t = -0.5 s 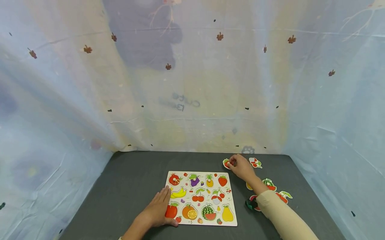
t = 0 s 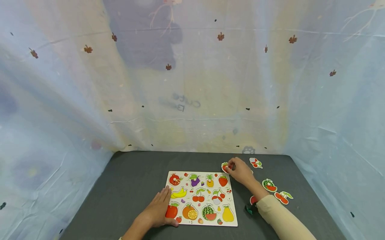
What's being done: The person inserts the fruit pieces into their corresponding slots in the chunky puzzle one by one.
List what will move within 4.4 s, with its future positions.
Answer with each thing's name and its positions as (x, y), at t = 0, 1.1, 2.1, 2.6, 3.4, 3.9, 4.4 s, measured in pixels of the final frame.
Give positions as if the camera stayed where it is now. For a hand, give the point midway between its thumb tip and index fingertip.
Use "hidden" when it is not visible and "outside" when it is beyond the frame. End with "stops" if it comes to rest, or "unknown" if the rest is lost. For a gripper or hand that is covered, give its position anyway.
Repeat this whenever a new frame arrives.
strawberry puzzle piece: (226, 167) (223, 179) stops
right hand: (225, 169) (222, 179) (222, 181) (221, 182) (221, 183) (226, 186) (234, 189)

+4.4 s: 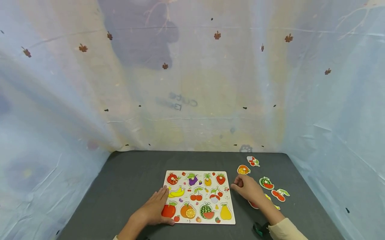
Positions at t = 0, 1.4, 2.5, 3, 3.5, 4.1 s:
yellow banana puzzle piece: (271, 201) (271, 201) (271, 201) (270, 204) (269, 201) (252, 190)
right hand: (232, 187) (260, 193) (269, 207) (270, 207) (269, 204) (252, 194)

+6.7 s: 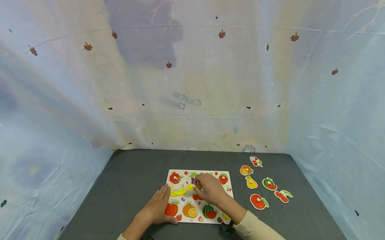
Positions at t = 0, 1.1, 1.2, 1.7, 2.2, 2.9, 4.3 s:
yellow banana puzzle piece: (193, 187) (180, 192) stops
right hand: (191, 188) (180, 192) (179, 192) (177, 193) (176, 193) (180, 193) (206, 187)

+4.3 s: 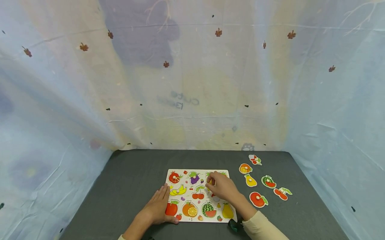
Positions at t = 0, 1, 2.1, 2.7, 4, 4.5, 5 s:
red cherries puzzle piece: (282, 193) (282, 193) (282, 193) (282, 193) (281, 194) (276, 187) (263, 182)
right hand: (205, 186) (229, 187) (252, 188) (270, 189) (279, 195) (274, 187) (260, 183)

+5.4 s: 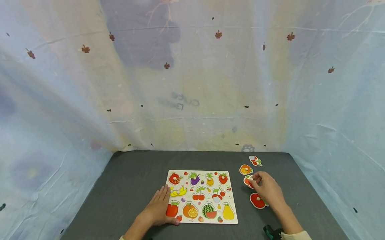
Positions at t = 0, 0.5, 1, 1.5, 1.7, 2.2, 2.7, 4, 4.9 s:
red cherries puzzle piece: (251, 181) (242, 182) (232, 183) (222, 186) (218, 187) (210, 190) (205, 193) (199, 193) (199, 194)
right hand: (249, 182) (239, 182) (228, 183) (218, 186) (214, 187) (206, 190) (201, 193) (194, 195) (195, 195)

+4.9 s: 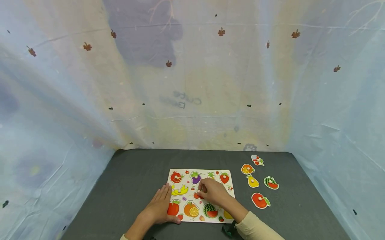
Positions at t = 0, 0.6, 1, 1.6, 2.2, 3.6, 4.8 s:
right hand: (196, 194) (198, 195) (202, 195) (211, 190) (227, 179) (251, 161) (258, 161)

